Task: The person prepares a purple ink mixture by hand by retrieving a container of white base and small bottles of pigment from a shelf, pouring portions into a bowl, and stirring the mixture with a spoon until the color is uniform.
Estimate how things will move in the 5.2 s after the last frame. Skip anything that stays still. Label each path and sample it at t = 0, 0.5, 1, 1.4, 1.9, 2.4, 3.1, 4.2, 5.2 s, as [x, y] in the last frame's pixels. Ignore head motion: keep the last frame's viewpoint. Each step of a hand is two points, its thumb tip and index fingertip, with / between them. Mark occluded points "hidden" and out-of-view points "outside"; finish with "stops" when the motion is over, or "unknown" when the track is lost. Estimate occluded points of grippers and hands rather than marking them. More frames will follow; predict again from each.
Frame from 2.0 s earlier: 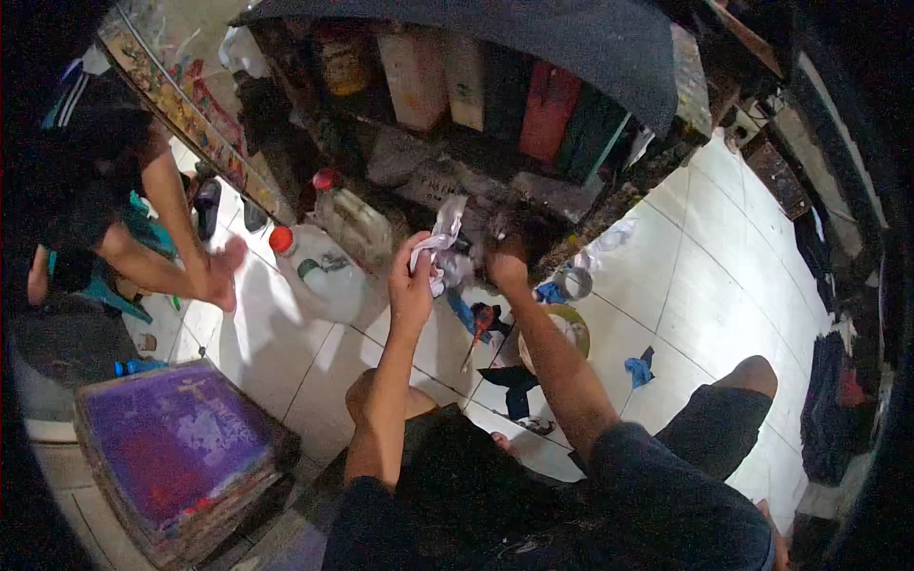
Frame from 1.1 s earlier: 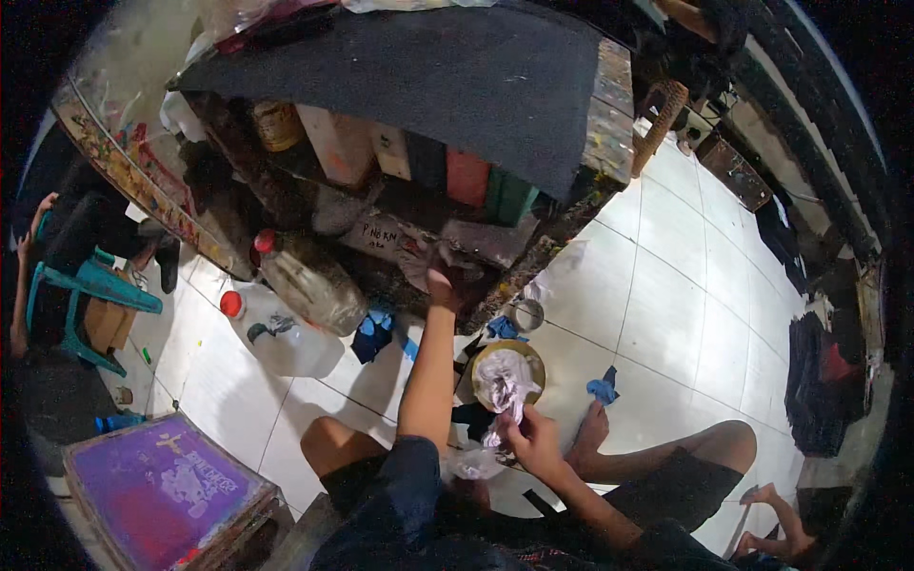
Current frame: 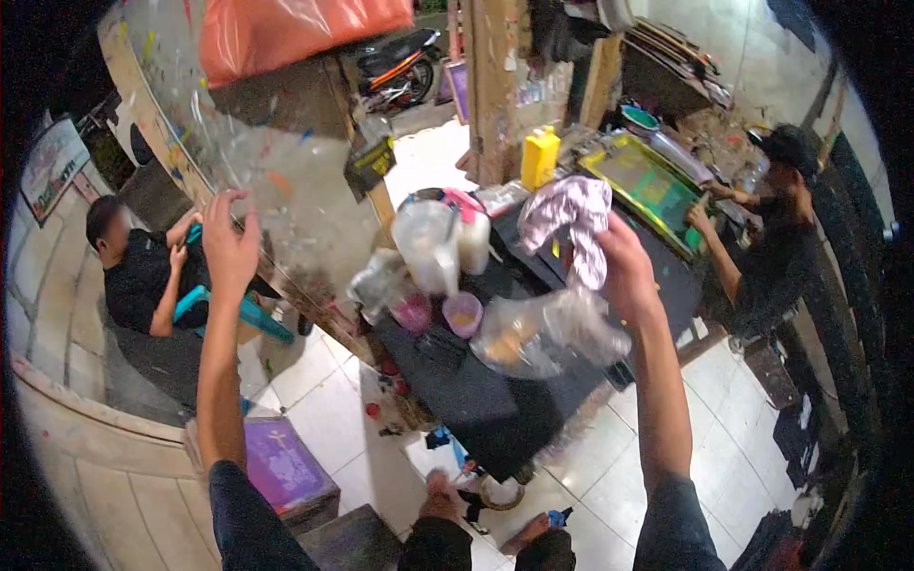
crumpled lilac-stained white rag with clear plastic: [568, 221] [459, 114] hidden hidden hidden hidden hidden hidden hidden
blue pigment bottle: hidden hidden hidden hidden hidden hidden hidden [593, 411] [603, 395]
left hand: [251, 213]/[240, 193] [273, 169]/[240, 141] [262, 160]/[233, 128] [299, 250]/[262, 231] [438, 432]/[430, 427] [489, 409]/[482, 398] [498, 391]/[496, 375] [453, 390]/[450, 378] [446, 399]/[439, 390]
right hand: [596, 231]/[578, 206] [459, 106]/[465, 108] [521, 210]/[523, 219] [542, 460]/[532, 466] [566, 494]/[568, 491] [562, 478]/[563, 477] [567, 490]/[568, 490] [586, 435]/[586, 430] [605, 391]/[635, 375]

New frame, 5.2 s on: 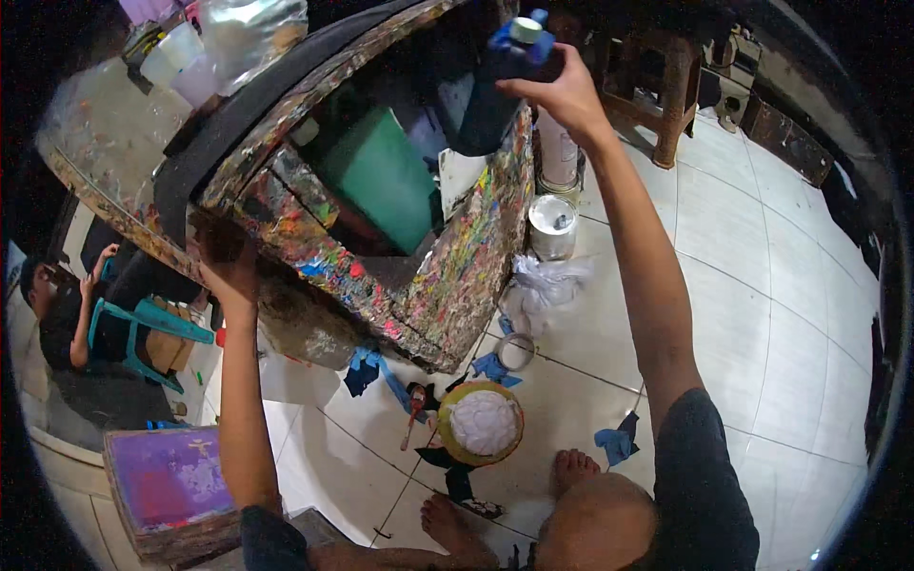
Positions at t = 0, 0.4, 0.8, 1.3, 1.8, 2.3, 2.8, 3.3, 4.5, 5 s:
blue pigment bottle: [503, 86] [498, 85] [483, 86] [481, 74] [466, 87] stops
dark grey pigment bottle with white cap: hidden hidden hidden [281, 324] [418, 401] [494, 383] [510, 376] [528, 376] [528, 379] [570, 359]
white bottle cap: hidden hidden hidden [220, 271] [388, 362] [424, 348] [417, 348] [436, 347] [472, 348] [554, 324]
left hand: [242, 238]/[226, 224] [254, 234]/[231, 216] [248, 250]/[218, 229] [257, 322]/[206, 278] [386, 440]/[347, 354] [428, 372]/[418, 337] [407, 365]/[421, 328] [403, 351]/[439, 325] [464, 368]/[471, 336] [480, 395]/[483, 337]
right hand: [509, 87]/[547, 47] [503, 86]/[539, 43] [479, 86]/[521, 35] [468, 96]/[511, 40] [451, 439]/[433, 336] [506, 414]/[510, 324] [523, 420]/[530, 334] [540, 422]/[551, 321] [543, 406]/[546, 307] [578, 378]/[592, 323]

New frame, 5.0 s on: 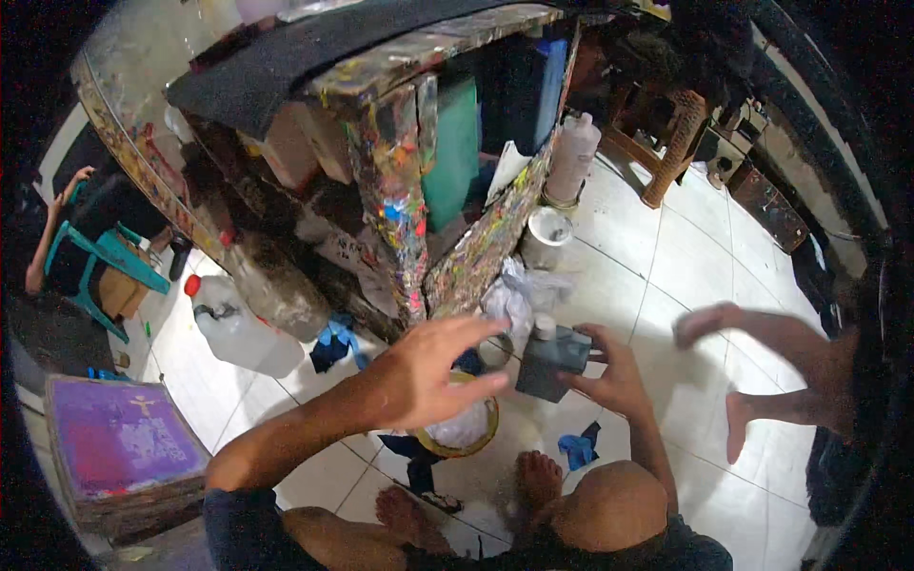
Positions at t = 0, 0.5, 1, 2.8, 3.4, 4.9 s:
white bottle cap: [544, 327] [559, 344] stops
dark purple pigment bottle: hidden hidden hidden [472, 113] [517, 141] [569, 353]
purple bottle cap: hidden hidden hidden hidden [593, 104] [616, 308]
red pigment bottle: hidden hidden [360, 138] [308, 165] stops
green pigment bottle: [451, 147] [451, 147] [451, 147] [366, 141] [345, 150] [345, 150]
left hand: [499, 379]/[506, 324] [345, 209]/[323, 169] [391, 178]/[339, 126] [402, 188]/[301, 165] [342, 192]/[267, 191] [549, 387]/[551, 297]
right hand: [563, 378]/[579, 330] [570, 342]/[593, 289] [446, 135]/[456, 89] [478, 96]/[479, 74] [515, 214]/[580, 98] [637, 344]/[630, 291]

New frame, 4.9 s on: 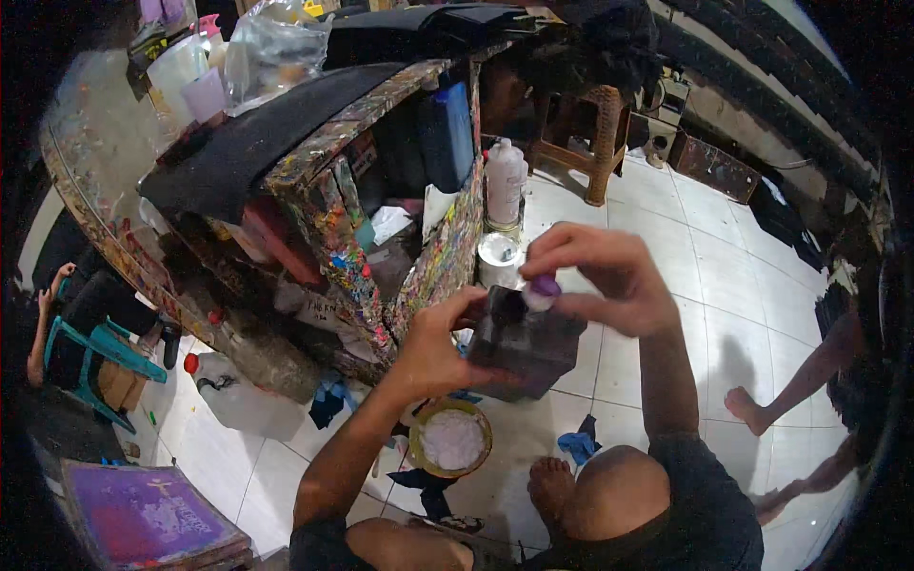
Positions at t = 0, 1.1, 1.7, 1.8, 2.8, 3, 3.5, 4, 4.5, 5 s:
dark purple pigment bottle: [523, 343] [501, 376] [535, 407] [542, 411] [633, 412] [624, 418] [594, 438] [583, 437] stops
purple bottle cap: [541, 290] [573, 434] hidden hidden [559, 425] [559, 425] hidden hidden hidden hidden
yellow bowl of white paste: [450, 437] [450, 437] [450, 437] [450, 437] [455, 440] [486, 438] [531, 438] stops
left hand: [513, 376]/[495, 299] [499, 403]/[471, 347] [537, 420]/[529, 372] [545, 426]/[541, 374] [408, 446]/[407, 440] [436, 446]/[440, 437] [488, 449]/[492, 440] [482, 460]/[489, 456] stops
right hand: [558, 311]/[537, 269] [560, 440]/[569, 426] [579, 445]/[588, 375] [580, 449]/[591, 384] [655, 437]/[670, 393] [657, 430]/[665, 392] [611, 456]/[618, 406] [605, 455]/[608, 405] stops

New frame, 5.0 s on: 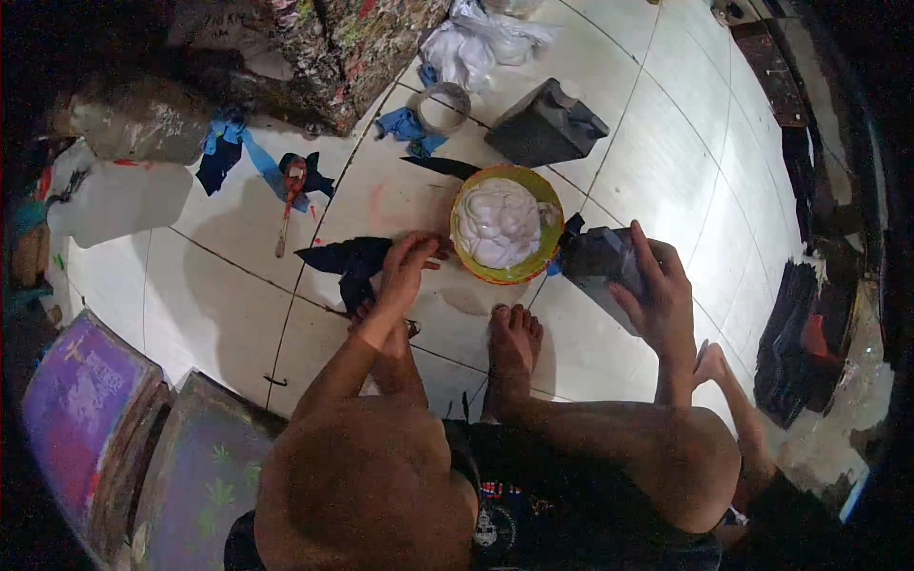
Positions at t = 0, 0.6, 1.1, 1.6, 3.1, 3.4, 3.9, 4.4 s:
dark purple pigment bottle: [606, 271] [593, 263] [591, 262] [614, 260] [620, 167] [612, 165] stops
red-stained metal spoon: [288, 203] [288, 203] [288, 203] [288, 203] [283, 205] [274, 224] [488, 242] [486, 252]
left hand: [427, 242]/[434, 239] [426, 249]/[430, 243] [428, 251]/[431, 247] [423, 250]/[428, 247] [284, 224]/[276, 229] [284, 242]/[278, 239] [485, 271]/[479, 258] [351, 275]/[333, 254]
right hand: [606, 291]/[629, 223] [601, 282]/[622, 216] [601, 280]/[619, 214] [636, 293]/[665, 228] [611, 203]/[642, 179] [640, 227]/[673, 208] [491, 298]/[475, 305] [497, 300]/[488, 309]

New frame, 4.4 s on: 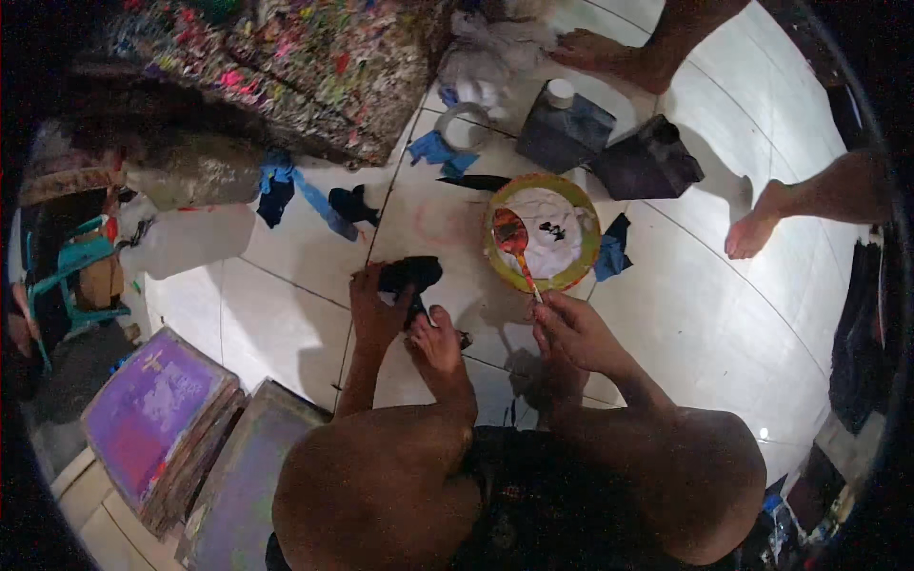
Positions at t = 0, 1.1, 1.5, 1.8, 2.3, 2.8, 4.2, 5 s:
red-stained metal spoon: [524, 263] [428, 270] [427, 265] [421, 266] [426, 261] [423, 273] [444, 263] [471, 247]
black cloth scrap: [410, 278] [453, 273] [454, 282] [449, 283] [439, 273] [446, 280] [403, 240] [361, 233]
left hand: [411, 286]/[395, 268] [441, 280]/[438, 283] [443, 275]/[440, 290] [432, 277]/[435, 282] [425, 276]/[437, 277] [432, 277]/[434, 278] [420, 256]/[407, 248] [377, 252]/[360, 247]
right hand: [540, 310]/[534, 319] [465, 311]/[470, 319] [468, 318]/[471, 307] [464, 311]/[468, 310] [465, 309]/[472, 312] [464, 320]/[467, 334] [494, 296]/[498, 297] [537, 272]/[533, 265]

